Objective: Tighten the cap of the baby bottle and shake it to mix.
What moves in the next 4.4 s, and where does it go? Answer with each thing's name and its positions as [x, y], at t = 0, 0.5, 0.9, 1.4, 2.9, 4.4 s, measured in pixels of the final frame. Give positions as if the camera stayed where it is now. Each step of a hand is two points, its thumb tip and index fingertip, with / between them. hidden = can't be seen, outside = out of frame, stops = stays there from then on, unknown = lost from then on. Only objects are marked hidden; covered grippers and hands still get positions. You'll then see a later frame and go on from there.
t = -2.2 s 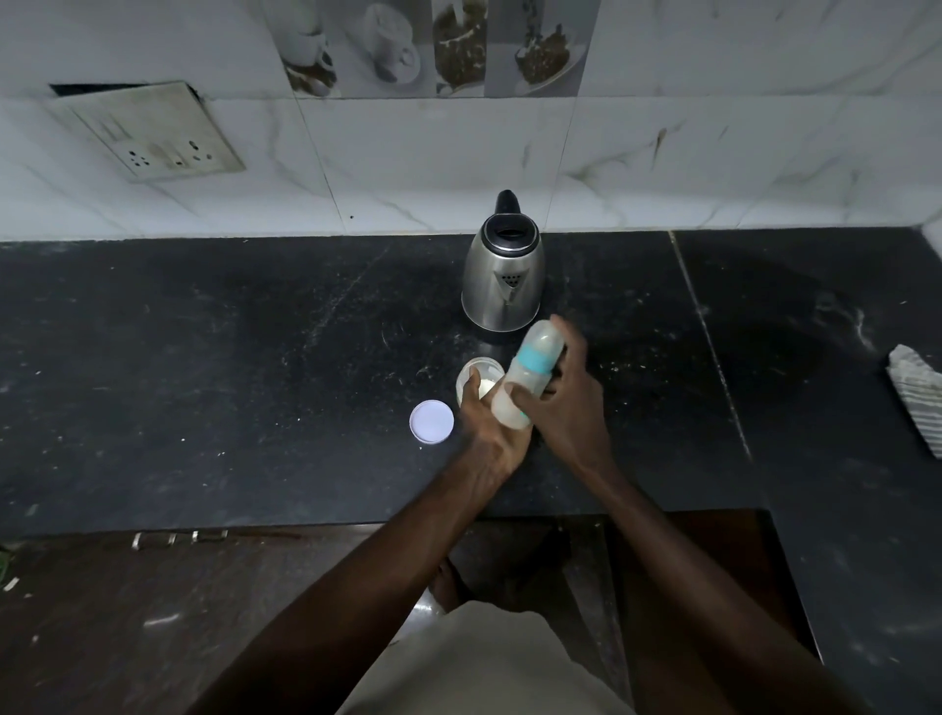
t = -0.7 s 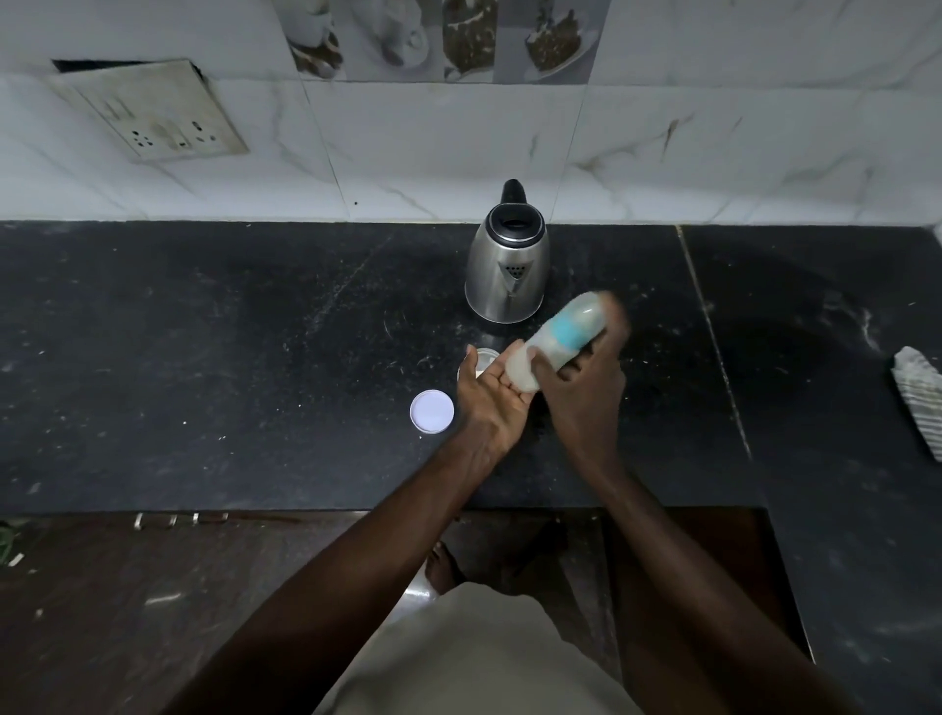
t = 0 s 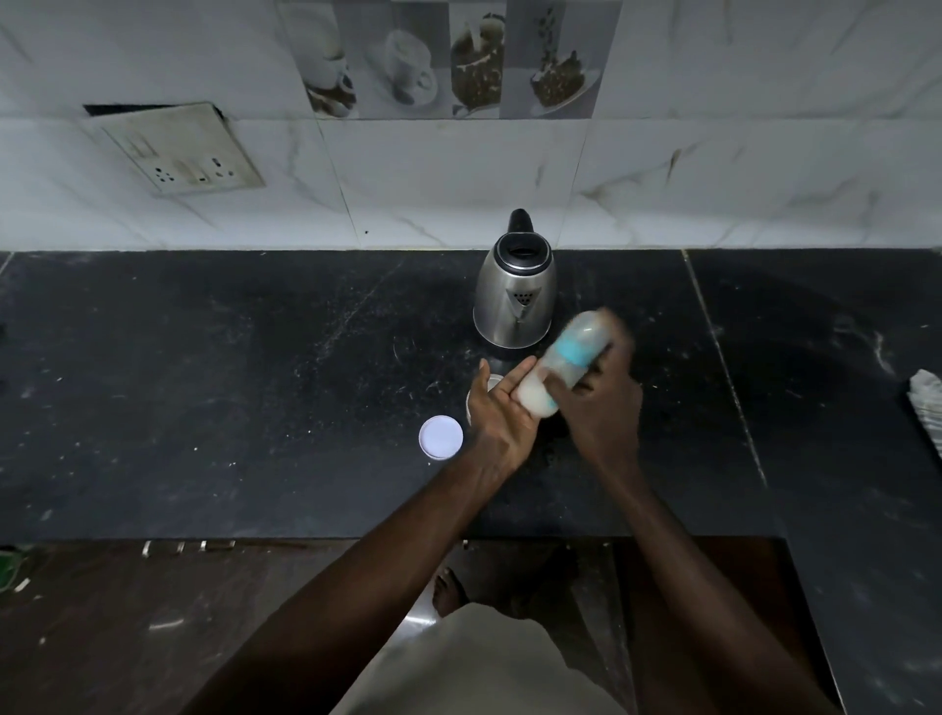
baby bottle with teal collar: [564, 364] [546, 370] [589, 344] [583, 346] [576, 363] [590, 405]
left hand: [491, 362]/[536, 374] [492, 362]/[538, 375] [489, 360]/[534, 370] [489, 362]/[534, 372] [503, 366]/[545, 377] [605, 438]/[592, 413]
right hand: [543, 379]/[606, 315] [528, 385]/[584, 315] [556, 357]/[634, 304] [553, 362]/[624, 306] [561, 365]/[621, 313] [591, 417]/[593, 379]

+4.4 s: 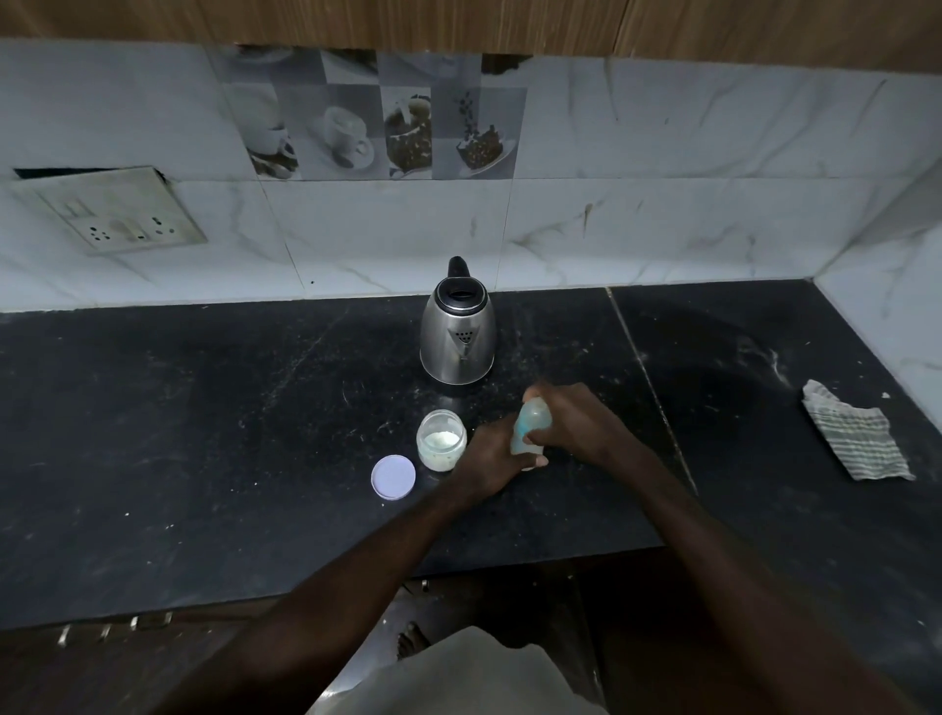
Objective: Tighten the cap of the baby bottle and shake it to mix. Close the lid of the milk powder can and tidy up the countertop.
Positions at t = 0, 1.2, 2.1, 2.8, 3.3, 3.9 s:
round lavender lid: [393, 476] [393, 476] [393, 476] [396, 469] [397, 464] [436, 395]
left hand: [546, 459]/[532, 437] [539, 450]/[513, 426] [528, 439]/[520, 431] [430, 447]/[383, 411] [414, 474]/[397, 447] [457, 410]/[428, 386]
right hand: [530, 440]/[529, 404] [530, 447]/[529, 405] [521, 442]/[525, 414] [547, 425]/[525, 401] [512, 395]/[495, 376] [430, 396]/[433, 379]

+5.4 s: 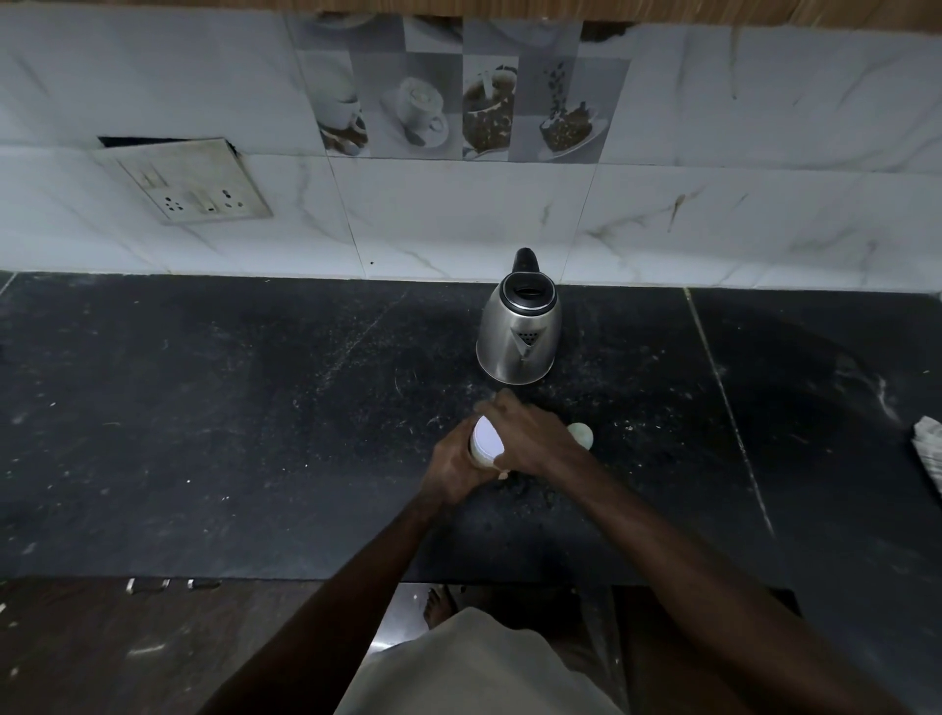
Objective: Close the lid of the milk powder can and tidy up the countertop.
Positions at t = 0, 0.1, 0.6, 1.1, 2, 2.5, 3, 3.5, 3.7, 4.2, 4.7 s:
baby bottle with teal collar: [575, 442] [575, 442] [575, 442] [575, 442] [575, 442] [575, 442] [575, 442] [575, 442] [575, 442] [571, 444] [557, 399]
round lavender lid: [492, 438] [493, 437] [490, 442] [489, 440] [494, 438] [493, 437] [489, 441] [491, 409] [493, 390] [485, 381] [491, 382]
clear milk powder jar: [487, 451] [489, 450] [485, 454] [485, 452] [494, 451] [491, 451] [487, 453] [490, 421] [492, 404] [485, 394] [490, 393]
left hand: [506, 473]/[487, 425] [507, 474]/[486, 424] [507, 480]/[493, 431] [507, 472]/[489, 425] [507, 477]/[494, 429] [508, 478]/[494, 429] [509, 477]/[490, 428] [508, 450]/[484, 401] [509, 428]/[481, 382] [501, 420]/[478, 375] [501, 424]/[488, 376]
right hand: [498, 459]/[485, 406] [498, 457]/[492, 408] [501, 455]/[484, 422] [485, 457]/[486, 410] [488, 436]/[504, 417] [499, 456]/[502, 417] [489, 444]/[492, 430] [584, 418]/[587, 375] [613, 446]/[617, 407] [560, 473]/[577, 430] [550, 423]/[562, 394]

